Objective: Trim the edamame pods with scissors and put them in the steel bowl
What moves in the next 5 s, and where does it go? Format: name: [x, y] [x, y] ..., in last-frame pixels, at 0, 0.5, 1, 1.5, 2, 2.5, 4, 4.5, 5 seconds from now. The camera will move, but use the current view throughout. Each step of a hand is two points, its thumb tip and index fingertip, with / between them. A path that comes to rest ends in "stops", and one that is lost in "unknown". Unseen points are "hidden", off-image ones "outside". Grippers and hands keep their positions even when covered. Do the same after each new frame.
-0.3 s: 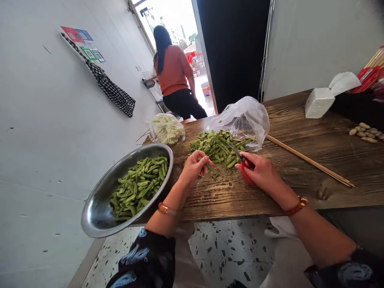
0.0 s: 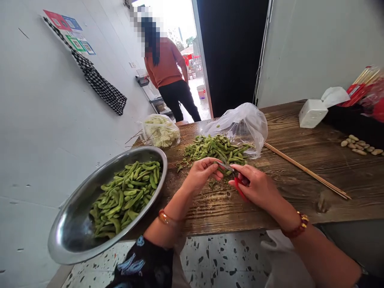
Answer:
red-handled scissors: [236, 176] [231, 179] [230, 179] [230, 179] [235, 174] [234, 176] [246, 163] [241, 162] [236, 160]
green edamame pod: [221, 167] [219, 174] [220, 177] [220, 180] [211, 164] [219, 167] hidden hidden hidden
left hand: [221, 166]/[222, 165] [225, 174]/[226, 175] [225, 176]/[227, 176] [225, 176]/[226, 180] [210, 163]/[212, 161] [215, 167]/[218, 165] [180, 187]/[182, 190] [174, 198]/[178, 199] [174, 195]/[178, 198]
right hand: [231, 182]/[229, 167] [231, 185]/[223, 170] [229, 186]/[223, 168] [229, 186]/[224, 171] [230, 182]/[229, 165] [226, 182]/[227, 164] [240, 165]/[247, 153] unknown

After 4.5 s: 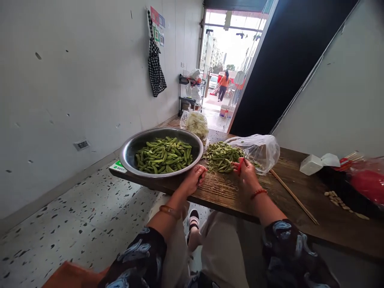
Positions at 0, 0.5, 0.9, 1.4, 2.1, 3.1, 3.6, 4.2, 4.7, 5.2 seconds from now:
red-handled scissors: [254, 169] [252, 166] [250, 163] [250, 162] hidden [244, 170] [243, 176] [243, 178] [244, 175] [241, 178]
green edamame pod: hidden hidden hidden hidden [241, 167] [238, 174] [235, 170] [238, 175] stops
left hand: [207, 168]/[205, 171] [208, 166]/[206, 170] [215, 168]/[214, 170] [229, 163]/[227, 162] [241, 168]/[240, 169] [241, 172]/[239, 175] [237, 170]/[236, 172] [241, 174]/[243, 176] [237, 172]/[234, 172] [236, 171]/[233, 171]

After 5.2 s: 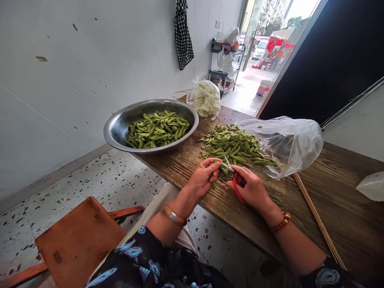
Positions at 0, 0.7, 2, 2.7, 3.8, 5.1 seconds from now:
red-handled scissors: [233, 174] [235, 176] [239, 173] [247, 168] [259, 158] [254, 161]
green edamame pod: hidden hidden hidden hidden [247, 144] [248, 154]
left hand: [223, 165]/[222, 163] [227, 167]/[226, 167] [162, 138]/[162, 134] [213, 164]/[214, 164] [252, 149]/[248, 148] [252, 155]/[251, 157]
right hand: [228, 183]/[229, 168] [228, 183]/[230, 168] [234, 176]/[236, 166] [241, 167]/[241, 160] [252, 158]/[256, 151] [245, 166]/[251, 153]

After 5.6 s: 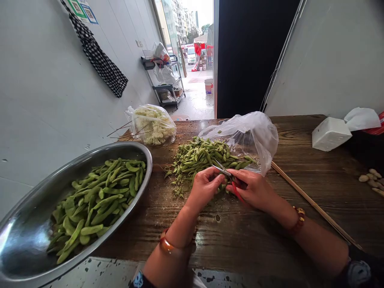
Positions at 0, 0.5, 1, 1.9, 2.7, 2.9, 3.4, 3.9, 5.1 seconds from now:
green edamame pod: [221, 176] [210, 166] [217, 168] hidden hidden hidden hidden hidden hidden
green edamame pod: hidden hidden hidden hidden [209, 171] [211, 174] [217, 179] [215, 177] [214, 171]
left hand: [226, 176]/[226, 177] [214, 166]/[211, 166] [218, 169]/[214, 169] [212, 170]/[211, 173] [222, 173]/[220, 171] [224, 174]/[221, 173] [231, 181]/[228, 179] [229, 179]/[227, 180] [218, 169]/[215, 171]

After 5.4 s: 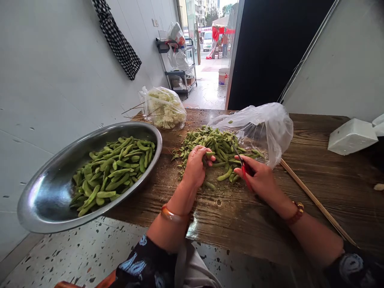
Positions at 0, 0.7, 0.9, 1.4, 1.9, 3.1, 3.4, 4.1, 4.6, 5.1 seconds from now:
left hand: [209, 149]/[207, 151] [220, 164]/[220, 164] [224, 158]/[221, 159] [229, 158]/[229, 159] [235, 168]/[235, 167] [220, 152]/[216, 156] [224, 156]/[222, 158] [218, 154]/[215, 155] [184, 155]/[190, 152] [164, 189]/[167, 183]
right hand: [235, 170]/[236, 157] [234, 171]/[234, 159] [234, 171]/[235, 159] [233, 173]/[234, 160] [230, 178]/[231, 161] [232, 172]/[233, 160] [231, 174]/[232, 161] [234, 169]/[233, 160] [235, 174]/[235, 161] [239, 171]/[237, 159]

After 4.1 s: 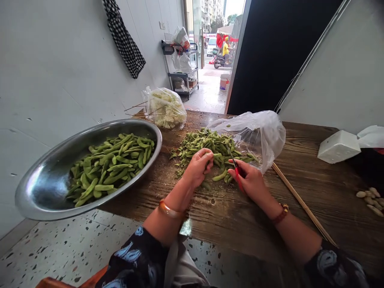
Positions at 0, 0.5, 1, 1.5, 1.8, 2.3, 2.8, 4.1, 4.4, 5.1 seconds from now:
green edamame pod: [204, 186] [204, 186] [204, 186] [212, 175] [217, 169] [225, 156] [223, 164] [220, 159] [218, 154] [228, 160]
left hand: [215, 155]/[211, 156] [183, 153]/[189, 151] [162, 184]/[164, 179] [200, 187]/[203, 188] [207, 175]/[207, 173] [225, 154]/[226, 154] [230, 165]/[230, 165] [221, 156]/[221, 155] [217, 153]/[216, 152] [227, 160]/[225, 161]

